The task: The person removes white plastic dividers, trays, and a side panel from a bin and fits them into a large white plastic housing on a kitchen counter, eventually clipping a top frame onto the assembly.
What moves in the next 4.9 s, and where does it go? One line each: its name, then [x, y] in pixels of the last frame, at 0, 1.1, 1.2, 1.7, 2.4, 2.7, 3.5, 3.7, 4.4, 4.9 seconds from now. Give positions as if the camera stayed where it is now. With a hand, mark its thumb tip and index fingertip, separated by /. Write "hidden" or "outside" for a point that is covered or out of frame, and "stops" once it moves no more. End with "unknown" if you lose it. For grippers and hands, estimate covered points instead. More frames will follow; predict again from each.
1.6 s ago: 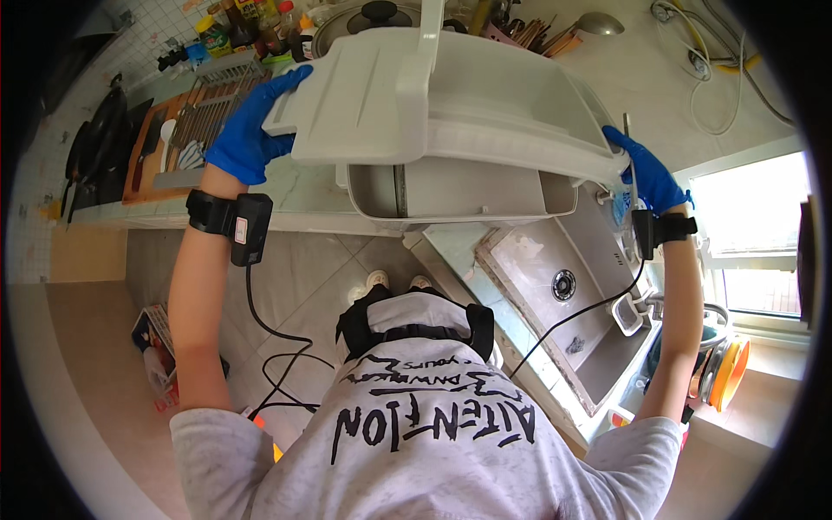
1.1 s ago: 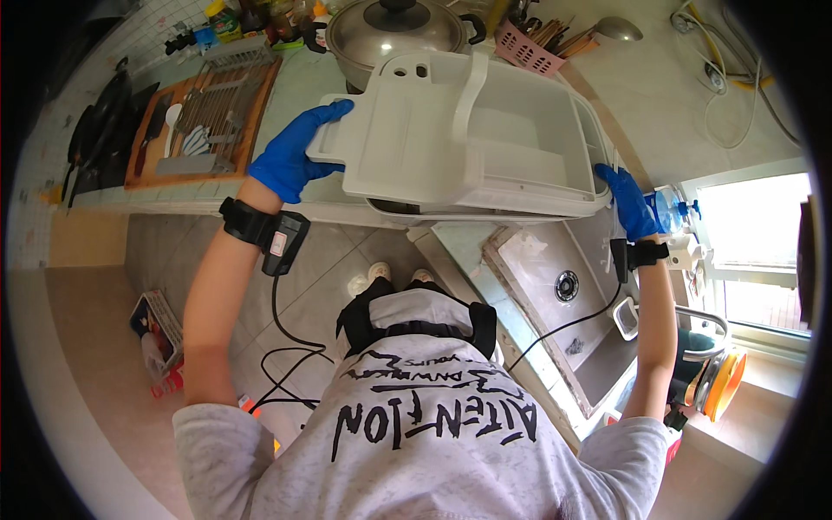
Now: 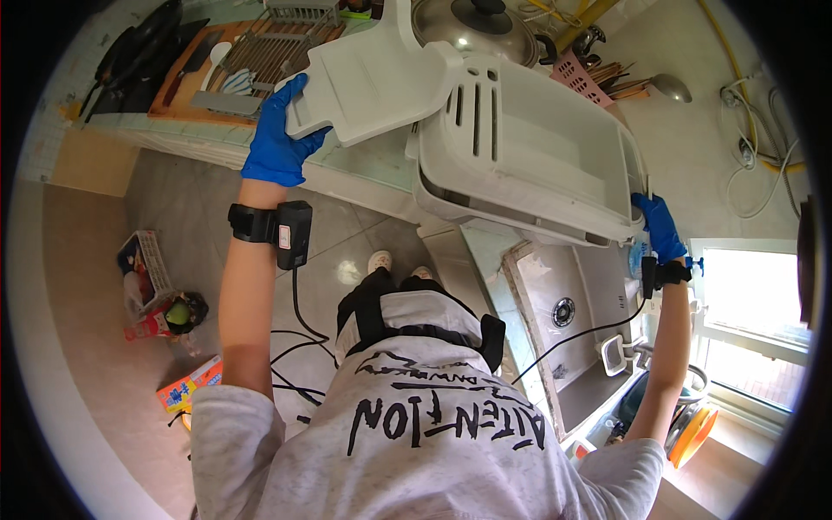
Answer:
white slotted organizer tray: [533, 149] [536, 157] [536, 157] [539, 161] [538, 158] [543, 137] [611, 109] [612, 109] [599, 104] [591, 106]
white notched divider panel: [373, 81] [374, 85] [368, 80] [360, 78] [343, 77] [335, 84] [468, 98] [471, 99] [481, 89] [483, 122]
white paddle-shaped plastic bracket: hidden [658, 211] [656, 203] [558, 249] [573, 247] [548, 185] [682, 172] [680, 180] [673, 171] [667, 170]
left hand: [304, 89]/[303, 71] [300, 78]/[310, 74] [298, 74]/[305, 71] [299, 68]/[311, 65] [272, 52]/[288, 52] [260, 56]/[277, 54] [478, 55]/[463, 46] [495, 55]/[467, 53] [495, 65]/[487, 52] [491, 98]/[499, 77]
right hand: [636, 194]/[631, 197] [640, 200]/[642, 194] [635, 192]/[640, 181] [477, 207]/[506, 164] [481, 208]/[509, 186] [513, 191]/[541, 171] [652, 158]/[649, 147] [651, 164]/[652, 153] [642, 160]/[641, 149] [635, 158]/[636, 148]

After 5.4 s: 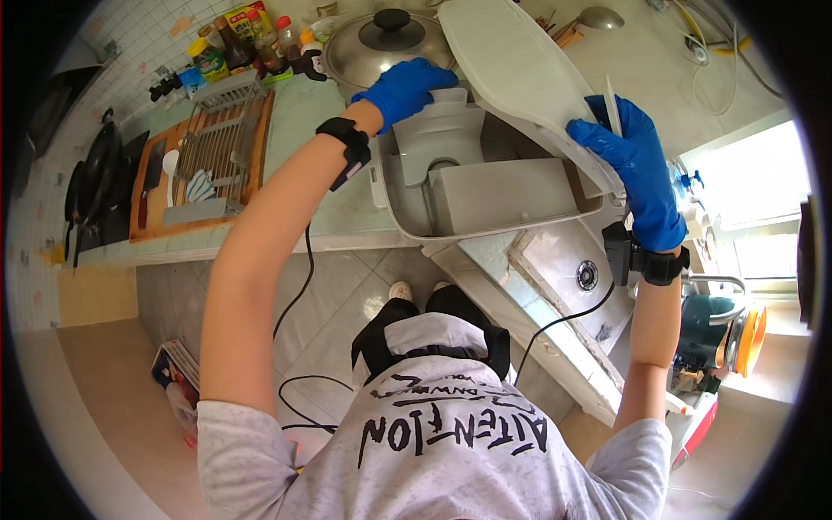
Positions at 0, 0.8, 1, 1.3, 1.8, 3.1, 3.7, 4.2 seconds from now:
white slotted organizer tray: [523, 81] [509, 125] [494, 137] [496, 147] [495, 145] [502, 158] [498, 153] [514, 143]
white notched divider panel: [438, 136] [419, 141] [402, 147] hidden hidden hidden hidden hidden
white paddle-shaped plastic bracket: [614, 114] [567, 190] [527, 201] [502, 217] [505, 217] [518, 246] [510, 266] [570, 232]
left hand: [427, 92]/[447, 77] [419, 83]/[418, 75] [405, 78]/[410, 80] [414, 76]/[418, 82] [416, 77]/[417, 88] [415, 70]/[428, 75] [434, 142]/[420, 89] [420, 111]/[434, 84]
right hand: [578, 123]/[580, 108] [528, 208]/[547, 171] [502, 222]/[514, 182] [484, 237]/[496, 195] [485, 236]/[497, 196] [494, 261]/[503, 221] [501, 269]/[494, 230] [534, 244]/[544, 200]

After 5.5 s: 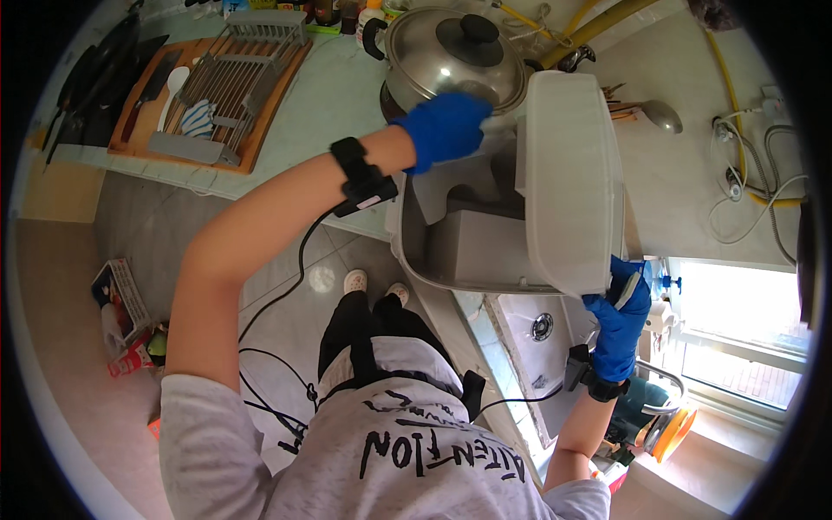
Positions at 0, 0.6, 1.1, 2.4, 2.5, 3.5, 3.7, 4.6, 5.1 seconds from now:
white slotted organizer tray: [572, 182] [522, 204] [519, 211] [520, 222] [521, 223] [524, 217] [533, 221] [550, 244] [541, 232]
white notched divider panel: [462, 169] [249, 72] [329, 101] [510, 162] stops
white paddle-shaped plastic bracket: [627, 291] [514, 282] [557, 311] [627, 266] [628, 267] [616, 249] [619, 254] hidden hidden
left hand: [474, 133]/[485, 114] [143, 77]/[148, 52] [192, 68]/[208, 41] [501, 115]/[514, 104] [497, 112]/[509, 101] [415, 188]/[394, 163] [424, 187]/[407, 164] [405, 156]/[395, 151] [390, 193]/[388, 195]
right hand: [581, 297]/[602, 257] [486, 285]/[509, 253] [465, 285]/[485, 254] [619, 254]/[625, 242] [619, 252]/[624, 240] [617, 244]/[604, 231] [617, 244]/[602, 233] [623, 252]/[599, 239] [615, 250]/[596, 255]

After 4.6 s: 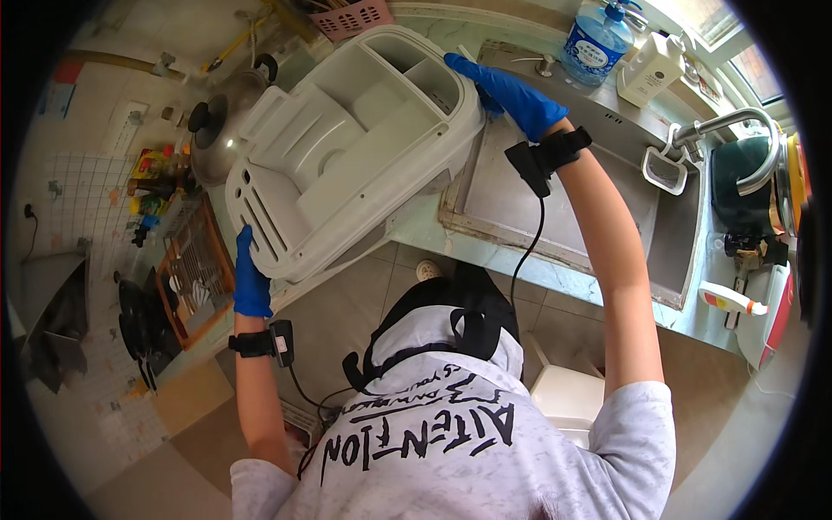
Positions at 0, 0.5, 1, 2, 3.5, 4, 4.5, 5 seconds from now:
white slotted organizer tray: [358, 159] [344, 160] [340, 159] [351, 151] stops
white paddle-shaped plastic bracket: hidden hidden [509, 54] [251, 97] [235, 207] [248, 214] [401, 101] [434, 119]
left hand: [245, 225]/[260, 215] [257, 253]/[280, 242] [272, 264]/[277, 245] [259, 270]/[227, 252] [209, 242]/[228, 218] [211, 250]/[221, 223] [224, 260]/[227, 238] [287, 243]/[268, 231]
right hand: [459, 56]/[447, 73] [464, 62]/[469, 85] [486, 64]/[492, 61] [223, 66]/[233, 73] [294, 194]/[285, 166] [339, 237]/[320, 188] [427, 184]/[443, 143] [443, 199]/[458, 153]

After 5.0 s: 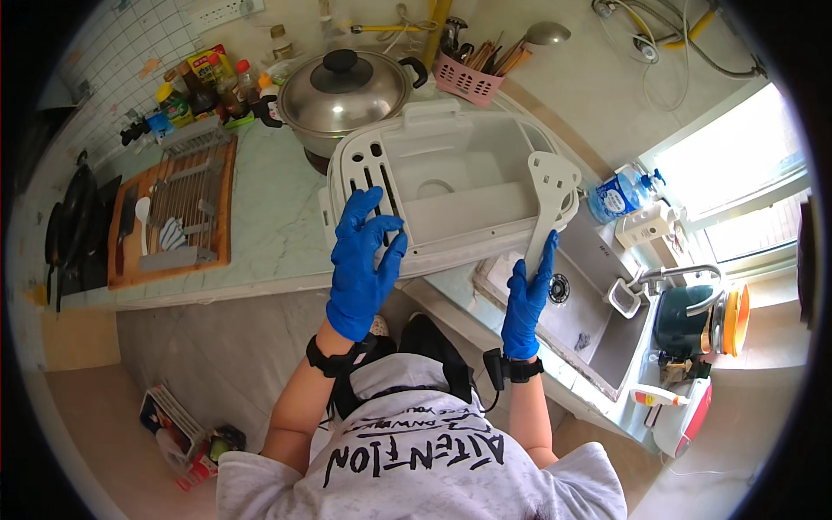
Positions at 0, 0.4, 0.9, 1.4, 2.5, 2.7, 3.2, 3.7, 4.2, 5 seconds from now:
white paddle-shaped plastic bracket: [550, 205] [409, 213] [306, 224] [303, 226] [580, 271] [577, 279] [657, 150] [547, 117] [530, 112] [530, 112]
left hand: [396, 234]/[393, 212] [434, 257]/[432, 226] [341, 238]/[362, 238] [344, 246]/[360, 244] [592, 296]/[584, 306] [584, 307]/[575, 314] [534, 247]/[539, 223] [444, 262]/[451, 237] [338, 245]/[340, 225] [372, 246]/[364, 226]
right hand: [523, 262]/[556, 235] [461, 292]/[470, 236] [477, 122]/[471, 102] [500, 96]/[498, 91] [622, 261]/[611, 243] [608, 262]/[594, 249] [665, 153]/[659, 160] [554, 103]/[551, 103] [582, 175]/[585, 169] [532, 257]/[522, 234]

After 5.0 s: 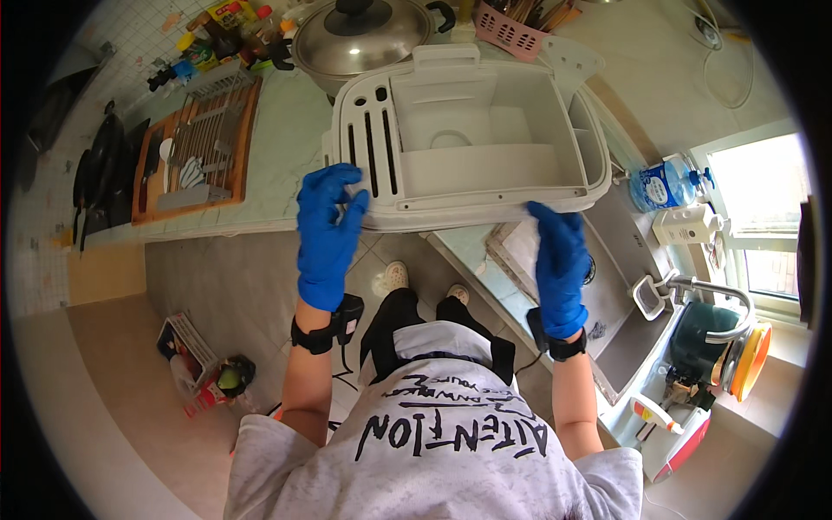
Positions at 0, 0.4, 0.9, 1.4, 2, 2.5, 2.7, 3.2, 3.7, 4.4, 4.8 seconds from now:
left hand: [367, 194]/[359, 173] [405, 222]/[393, 164] [404, 219]/[398, 168] [408, 218]/[399, 167] [408, 217]/[399, 167] [406, 216]/[393, 170] [405, 216]/[391, 172] [404, 212]/[397, 184] [401, 211]/[396, 185] [402, 206]/[396, 183] [406, 213]/[395, 185]
right hand: [547, 232]/[538, 204] [441, 233]/[417, 200] [483, 230]/[462, 193] [459, 234]/[433, 199] [466, 236]/[442, 200] [420, 202]/[408, 192] [432, 190]/[417, 180] [406, 229]/[395, 210] [406, 223]/[403, 214] [393, 218]/[397, 208] [392, 218]/[392, 208]

